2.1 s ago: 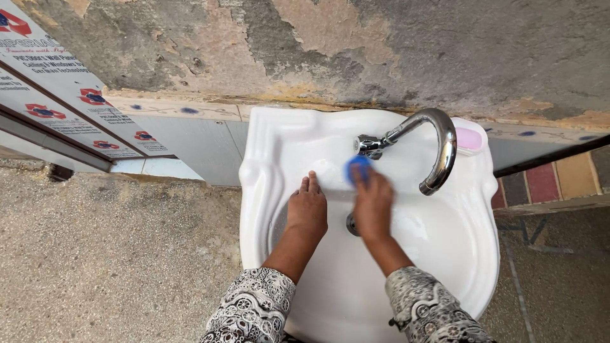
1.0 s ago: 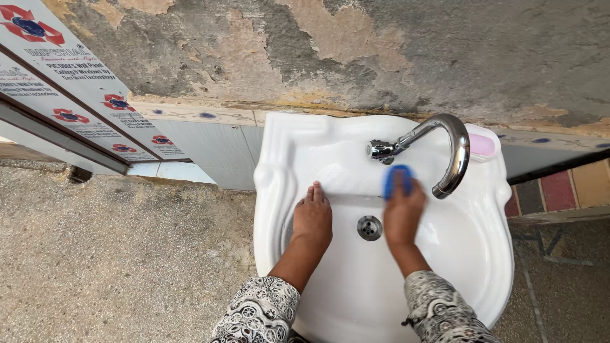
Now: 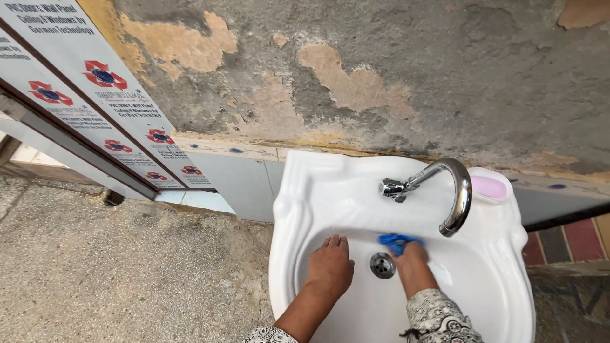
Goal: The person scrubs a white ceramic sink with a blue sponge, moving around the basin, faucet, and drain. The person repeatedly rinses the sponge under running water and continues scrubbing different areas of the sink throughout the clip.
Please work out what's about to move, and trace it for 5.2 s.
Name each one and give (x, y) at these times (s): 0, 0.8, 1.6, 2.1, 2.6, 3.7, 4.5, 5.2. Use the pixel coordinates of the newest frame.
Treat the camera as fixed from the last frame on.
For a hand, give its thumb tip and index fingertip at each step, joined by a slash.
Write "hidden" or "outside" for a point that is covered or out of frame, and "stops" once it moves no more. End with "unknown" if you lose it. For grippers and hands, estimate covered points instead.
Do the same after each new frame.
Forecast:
round blue scrub sponge: (398, 242) (367, 240) (421, 300) (408, 321) (367, 334) (352, 330) (407, 286) (424, 263)
left hand: (349, 264)/(341, 237) (340, 270)/(332, 240) (316, 302)/(327, 280) (307, 317)/(318, 299) (308, 318)/(315, 307) (319, 333)/(317, 319) outside/(318, 335) outside/(320, 331)
right hand: (397, 239)/(397, 240) (373, 228)/(364, 223) (418, 315)/(411, 293) outside/(403, 317) (378, 342)/(364, 325) outside/(354, 327) (420, 295)/(401, 280) (433, 279)/(423, 260)

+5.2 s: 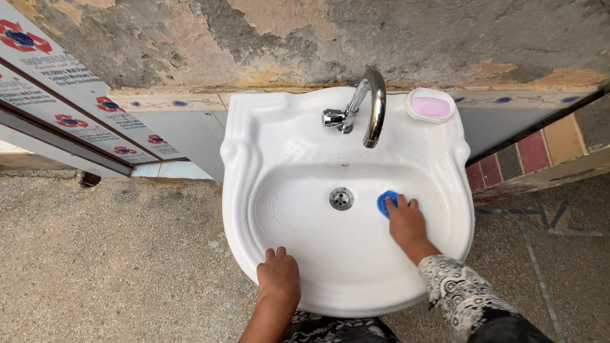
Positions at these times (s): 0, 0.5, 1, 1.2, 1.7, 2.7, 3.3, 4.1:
round blue scrub sponge: (389, 203) (339, 228) (295, 215) (318, 200) (310, 184) (293, 193) (373, 203) (319, 236)
left hand: (287, 285)/(285, 271) (289, 284)/(288, 270) (293, 285)/(292, 266) (294, 285)/(291, 264) (293, 281)/(289, 260) (294, 277)/(285, 254) (298, 281)/(290, 262) (298, 276)/(295, 263)
right hand: (397, 216)/(388, 200) (354, 240)/(335, 225) (308, 229)/(294, 210) (322, 216)/(318, 194) (316, 201)/(309, 180) (307, 205)/(291, 187) (377, 219)/(372, 199) (332, 251)/(317, 231)

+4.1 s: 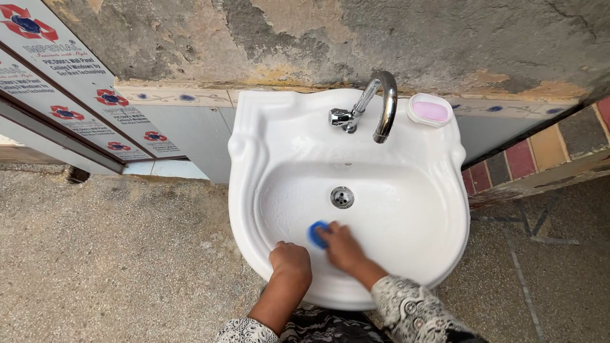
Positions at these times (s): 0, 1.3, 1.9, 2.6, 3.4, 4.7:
round blue scrub sponge: (320, 234) (321, 258) (329, 257) (333, 267) (382, 249) (393, 245)
right hand: (332, 249)/(317, 230) (337, 274)/(323, 253) (333, 278)/(328, 253) (342, 283)/(332, 261) (389, 262)/(378, 246) (402, 258)/(388, 241)

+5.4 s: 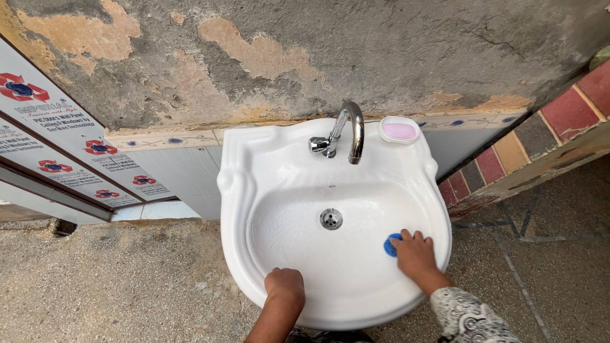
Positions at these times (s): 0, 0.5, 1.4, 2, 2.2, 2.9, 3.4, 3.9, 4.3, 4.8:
round blue scrub sponge: (394, 245) (377, 263) (358, 254) (370, 263) (313, 273) (323, 270) (388, 258) (377, 272) (331, 279) (373, 255)
left hand: (293, 295)/(291, 291) (293, 296)/(292, 291) (284, 287)/(282, 264) (276, 284)/(275, 277) (278, 283)/(277, 275) (277, 287)/(277, 274) (277, 293)/(275, 276) (278, 296)/(277, 278) (299, 312)/(281, 289) (301, 323)/(285, 291)
right hand: (400, 257)/(388, 242) (386, 272)/(374, 262) (365, 267)/(358, 251) (377, 274)/(366, 260) (321, 287)/(309, 268) (331, 284)/(319, 265) (396, 271)/(388, 256) (382, 282)/(375, 270) (338, 293)/(327, 275) (383, 267)/(372, 255)

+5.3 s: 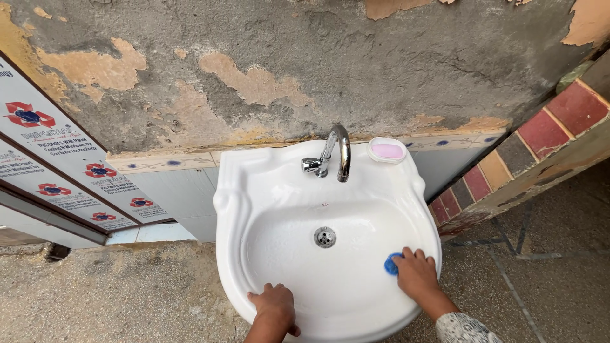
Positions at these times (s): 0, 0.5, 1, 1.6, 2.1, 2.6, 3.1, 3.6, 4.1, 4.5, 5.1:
round blue scrub sponge: (394, 264) (361, 298) (349, 301) (376, 290) (397, 257) (393, 255) (398, 248) (406, 232) (398, 221) (382, 196) (368, 218)
left hand: (299, 337)/(283, 309) (302, 336)/(286, 310) (304, 336)/(287, 312) (306, 333)/(284, 305) (308, 305)/(287, 298) (398, 252)/(389, 247) (394, 260)/(403, 240) (400, 245)/(407, 225) (394, 239)/(402, 216) (381, 220)/(388, 193) (368, 236)/(372, 216)
right hand: (401, 278)/(392, 265) (368, 306)/(357, 293) (360, 310)/(350, 297) (389, 299)/(381, 286) (392, 272)/(404, 252) (403, 257)/(401, 250) (423, 250)/(422, 227) (423, 256)/(422, 234) (411, 275)/(414, 257) (412, 274)/(414, 262) (415, 274)/(414, 263)

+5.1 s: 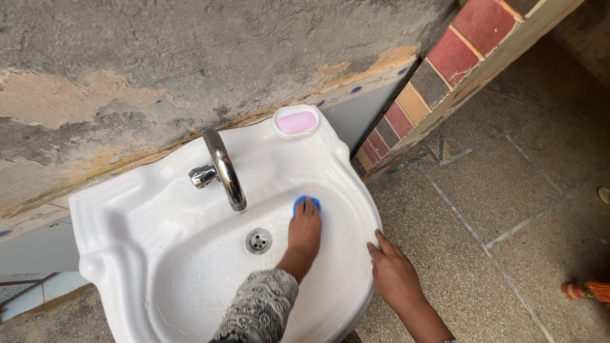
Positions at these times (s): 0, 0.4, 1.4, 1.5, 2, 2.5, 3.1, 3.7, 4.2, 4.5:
round blue scrub sponge: (307, 207) (339, 198) (312, 173) (319, 178) (315, 174) (332, 191) (327, 184) (346, 206) (348, 212) (331, 189)
left hand: (313, 227)/(311, 203) (337, 219)/(340, 190) (320, 199)/(315, 166) (328, 202)/(323, 171) (320, 196)/(319, 168) (326, 216)/(335, 187) (321, 209)/(331, 181) (342, 230)/(350, 204) (346, 236)/(350, 208) (333, 218)/(337, 190)

